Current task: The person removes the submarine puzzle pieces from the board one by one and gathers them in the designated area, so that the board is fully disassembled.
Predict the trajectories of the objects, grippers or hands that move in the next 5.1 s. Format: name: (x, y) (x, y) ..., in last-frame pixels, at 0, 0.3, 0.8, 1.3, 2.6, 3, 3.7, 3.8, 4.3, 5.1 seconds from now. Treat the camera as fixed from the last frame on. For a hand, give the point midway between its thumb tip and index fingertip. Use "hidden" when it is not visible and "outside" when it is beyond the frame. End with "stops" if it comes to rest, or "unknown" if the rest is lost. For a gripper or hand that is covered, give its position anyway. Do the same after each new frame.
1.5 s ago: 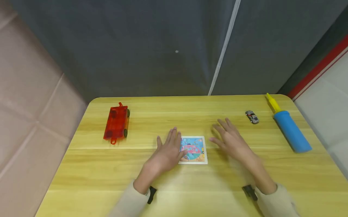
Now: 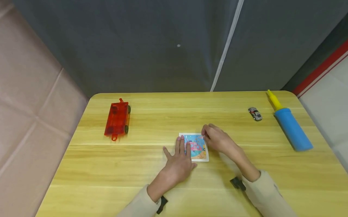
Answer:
light blue corner puzzle piece: (200, 138) (200, 138) (200, 138) (200, 138) (247, 130) (247, 134) (249, 134) stops
right hand: (204, 137) (204, 136) (203, 136) (203, 135) (252, 127) (254, 130) (240, 129) (223, 131) (201, 139) (199, 140)

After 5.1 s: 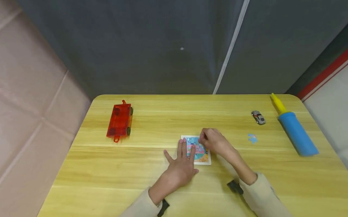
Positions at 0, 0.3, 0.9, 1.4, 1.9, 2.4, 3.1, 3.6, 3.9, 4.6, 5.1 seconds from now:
blue edge puzzle piece: (194, 140) (194, 140) (210, 136) (237, 136) stops
right hand: (201, 142) (200, 141) (214, 134) (244, 135) (245, 136) (222, 135) (193, 142) (194, 140) (194, 140) (192, 139) (189, 137)

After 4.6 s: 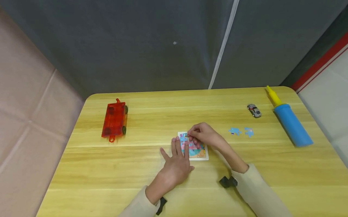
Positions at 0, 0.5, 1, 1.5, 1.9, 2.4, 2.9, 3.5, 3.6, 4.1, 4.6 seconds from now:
blue and pink corner puzzle piece: (184, 137) (184, 137) (198, 130) (225, 128) stops
right hand: (188, 136) (185, 134) (200, 128) (229, 126) (226, 128) (226, 128) (209, 135) (203, 142) stops

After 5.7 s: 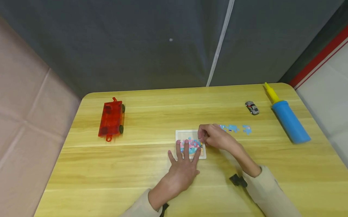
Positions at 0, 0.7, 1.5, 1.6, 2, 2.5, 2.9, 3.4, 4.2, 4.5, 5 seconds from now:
pink, blue and yellow edge puzzle piece: (198, 143) (197, 143) (197, 143) (198, 143) (214, 137) (252, 142) (249, 141) stops
right hand: (204, 139) (203, 139) (202, 139) (203, 139) (221, 135) (259, 140) (256, 139) (241, 134) (192, 143) stops

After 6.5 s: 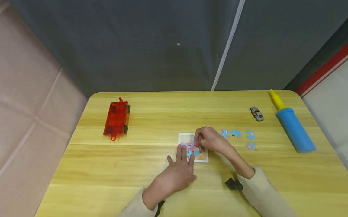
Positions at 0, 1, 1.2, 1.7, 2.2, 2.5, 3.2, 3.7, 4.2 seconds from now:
pink center puzzle piece: (192, 146) (192, 146) (192, 146) (193, 145) (205, 139) (233, 142) (237, 147) stops
right hand: (196, 144) (198, 144) (197, 146) (200, 142) (212, 137) (239, 139) (245, 144) (195, 143) (188, 144)

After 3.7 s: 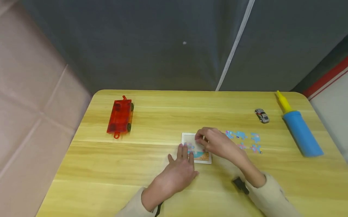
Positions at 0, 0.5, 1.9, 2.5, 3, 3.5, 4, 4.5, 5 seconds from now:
pink and blue edge puzzle piece: (189, 146) (189, 146) (192, 143) (228, 144) (229, 146) (228, 145) (229, 145) stops
right hand: (199, 144) (191, 145) (197, 141) (232, 143) (235, 145) (231, 143) (201, 145) (200, 150) (199, 148)

